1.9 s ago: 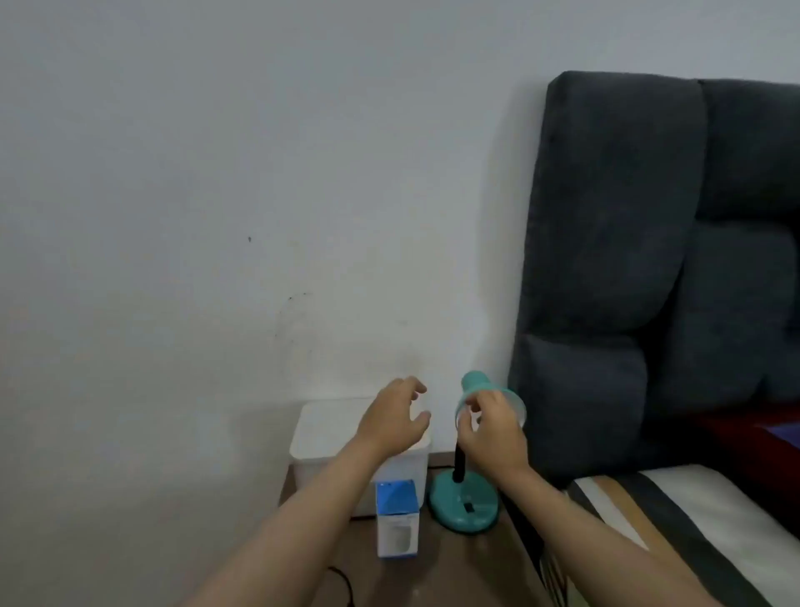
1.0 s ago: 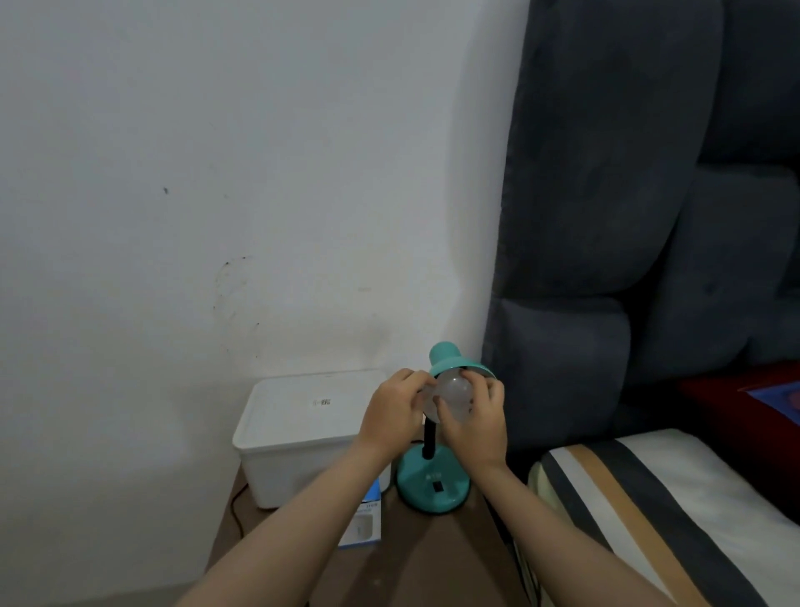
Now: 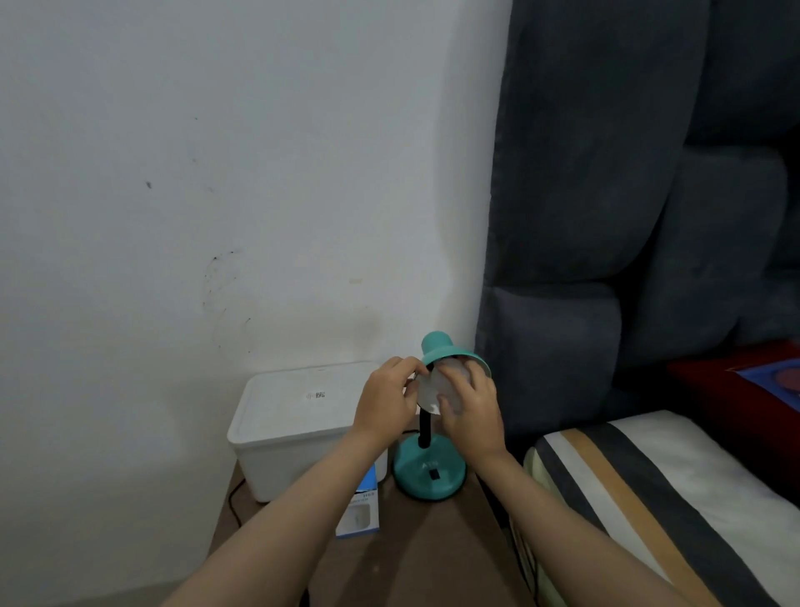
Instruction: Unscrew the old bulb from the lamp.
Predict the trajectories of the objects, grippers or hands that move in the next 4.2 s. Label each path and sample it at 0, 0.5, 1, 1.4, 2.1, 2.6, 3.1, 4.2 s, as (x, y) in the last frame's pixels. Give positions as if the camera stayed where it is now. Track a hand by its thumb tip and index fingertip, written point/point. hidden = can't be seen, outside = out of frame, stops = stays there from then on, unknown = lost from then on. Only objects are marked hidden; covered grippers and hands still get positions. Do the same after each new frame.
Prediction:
right hand: (443, 400)/(441, 364) (439, 396)/(448, 362) (441, 397)/(451, 367) (436, 387)/(456, 362) (442, 398)/(448, 361) (443, 395)/(445, 361) (438, 386)/(461, 361) (439, 397)/(447, 359)

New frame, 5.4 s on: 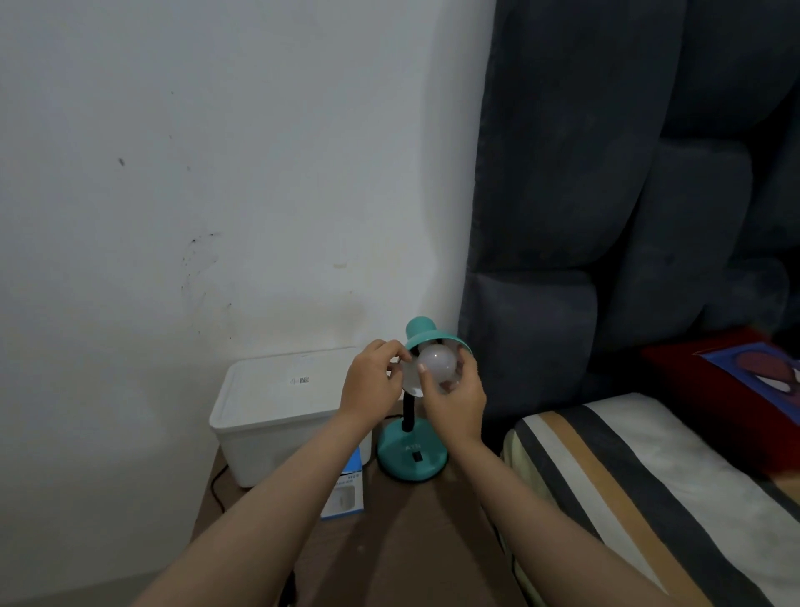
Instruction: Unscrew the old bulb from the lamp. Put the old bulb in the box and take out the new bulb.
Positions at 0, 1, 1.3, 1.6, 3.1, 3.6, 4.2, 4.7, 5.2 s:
white light bulb: (436, 364) (433, 364) (435, 375) (438, 393) (379, 485) (378, 490) (376, 497) stops
blue and white bulb carton: (346, 489) (346, 489) (346, 489) (346, 489) (340, 474) (340, 471) (335, 496) stops
left hand: (394, 366)/(410, 361) (391, 365)/(407, 360) (392, 364)/(408, 360) (387, 385)/(395, 370) (335, 471)/(318, 450) (336, 471)/(322, 455) (337, 501)/(315, 446) (334, 512)/(316, 452) (334, 513)/(313, 455)
right hand: (423, 366)/(455, 344) (420, 373)/(441, 351) (425, 393)/(438, 359) (421, 413)/(444, 380) (370, 478)/(378, 455) (352, 470)/(351, 462) (355, 480)/(354, 435) (334, 489)/(335, 457) (327, 494)/(336, 465)

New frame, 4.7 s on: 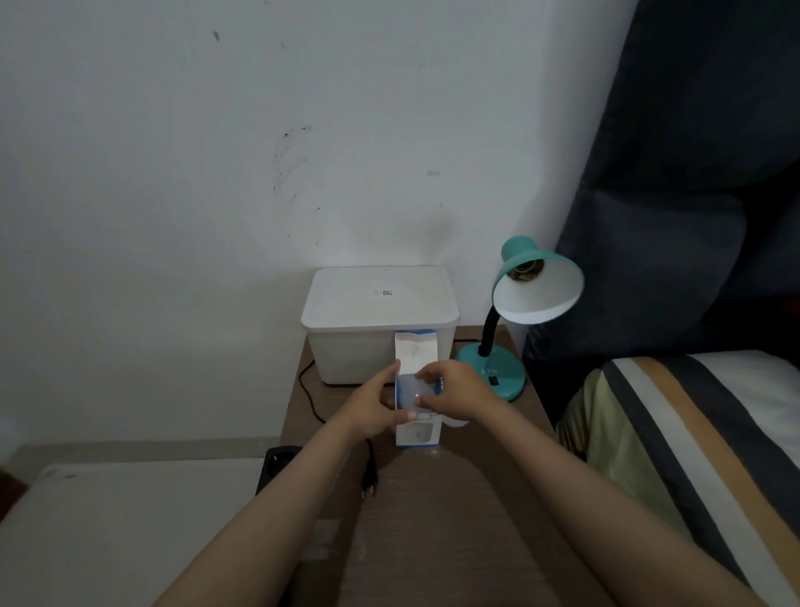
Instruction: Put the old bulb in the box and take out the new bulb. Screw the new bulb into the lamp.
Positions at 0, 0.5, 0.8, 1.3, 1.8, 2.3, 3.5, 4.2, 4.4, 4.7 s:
white light bulb: (414, 393) (412, 388) (423, 377) (456, 386) (468, 419) (466, 434) (569, 321) (550, 293) (547, 292) (541, 292)
left hand: (415, 418)/(398, 363) (415, 419)/(395, 365) (416, 417)/(394, 363) (417, 414)/(398, 364) (417, 409)/(384, 364) (415, 408)/(404, 378) (501, 303)/(510, 265) (496, 297)/(520, 265) stops
right hand: (416, 398)/(417, 370) (409, 402)/(418, 377) (417, 383)/(433, 355) (460, 359)/(445, 363) (435, 388)/(444, 364) (435, 403)/(438, 386) (545, 338)/(569, 298) (532, 309)/(559, 270) (529, 308)/(548, 279) (521, 301)/(548, 277)

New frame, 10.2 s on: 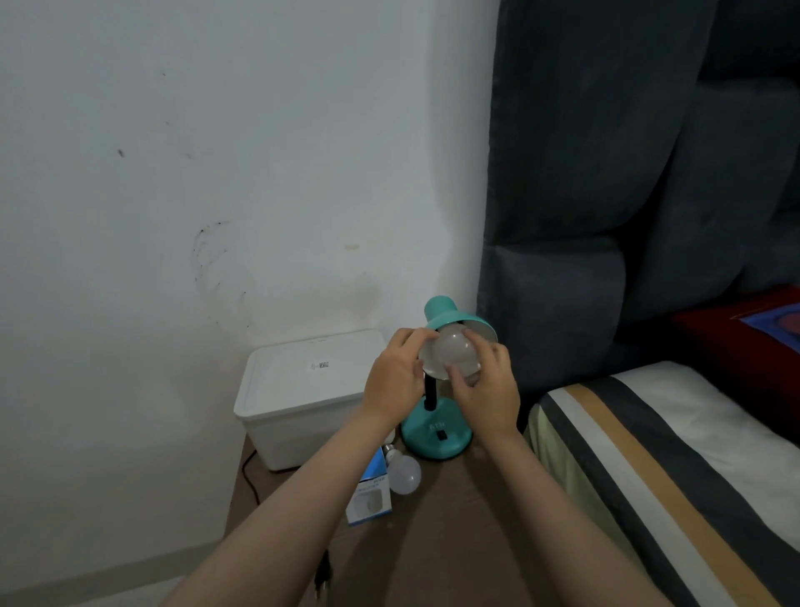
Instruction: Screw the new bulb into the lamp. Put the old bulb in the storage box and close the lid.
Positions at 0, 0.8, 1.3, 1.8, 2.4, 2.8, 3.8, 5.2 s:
white storage box lid: (315, 372) (315, 372) (315, 372) (315, 372) (315, 372) (315, 372) (319, 371) (460, 600)
left hand: (416, 363)/(436, 335) (415, 362)/(436, 335) (412, 363)/(434, 340) (411, 362)/(433, 339) (415, 362)/(435, 340) (416, 376)/(428, 340) (283, 404)/(246, 381) outside
right hand: (451, 364)/(464, 334) (448, 367)/(461, 326) (438, 361)/(469, 330) (438, 363)/(463, 328) (440, 360)/(467, 335) (446, 367)/(470, 332) (342, 398)/(380, 353) outside

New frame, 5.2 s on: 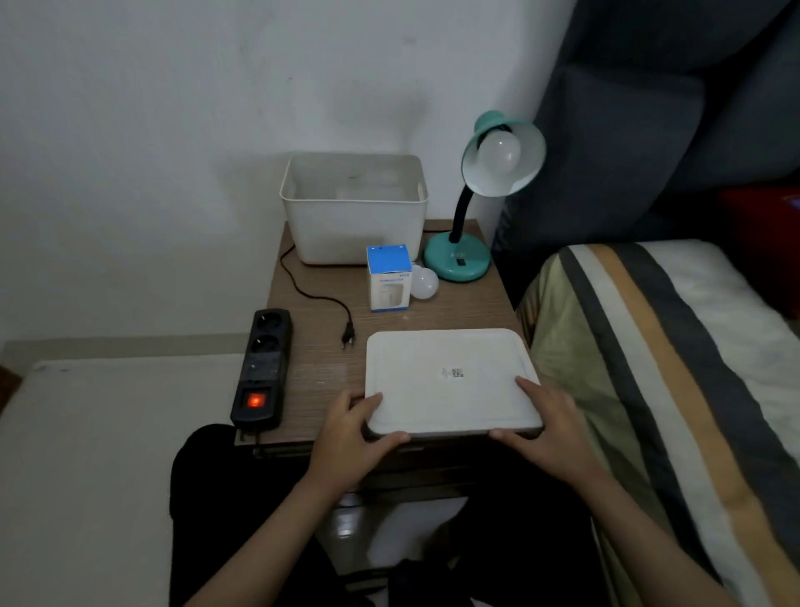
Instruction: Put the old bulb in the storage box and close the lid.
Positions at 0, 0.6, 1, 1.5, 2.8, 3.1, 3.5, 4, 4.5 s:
white light bulb: (422, 282) (422, 282) (422, 282) (431, 280) (371, 182) stops
white storage box lid: (451, 379) (445, 381) (447, 389) (447, 389) (447, 389) (447, 389) (446, 383) (439, 366) (359, 239)
left hand: (410, 437)/(380, 394) (386, 370)/(369, 334) (330, 212)/(290, 190) (324, 198)/(278, 176) (323, 193)/(288, 165) (331, 209)/(283, 182) (394, 394)/(368, 370) (401, 406)/(376, 373) (313, 249)/(286, 231)
right hand: (493, 431)/(516, 380) (462, 372)/(481, 347) (428, 299)/(425, 265) (420, 289)/(431, 266) (379, 171)/(389, 149) (403, 217)/(409, 196) (478, 392)/(490, 365) (482, 393)/(504, 360) (394, 246)/(418, 217)

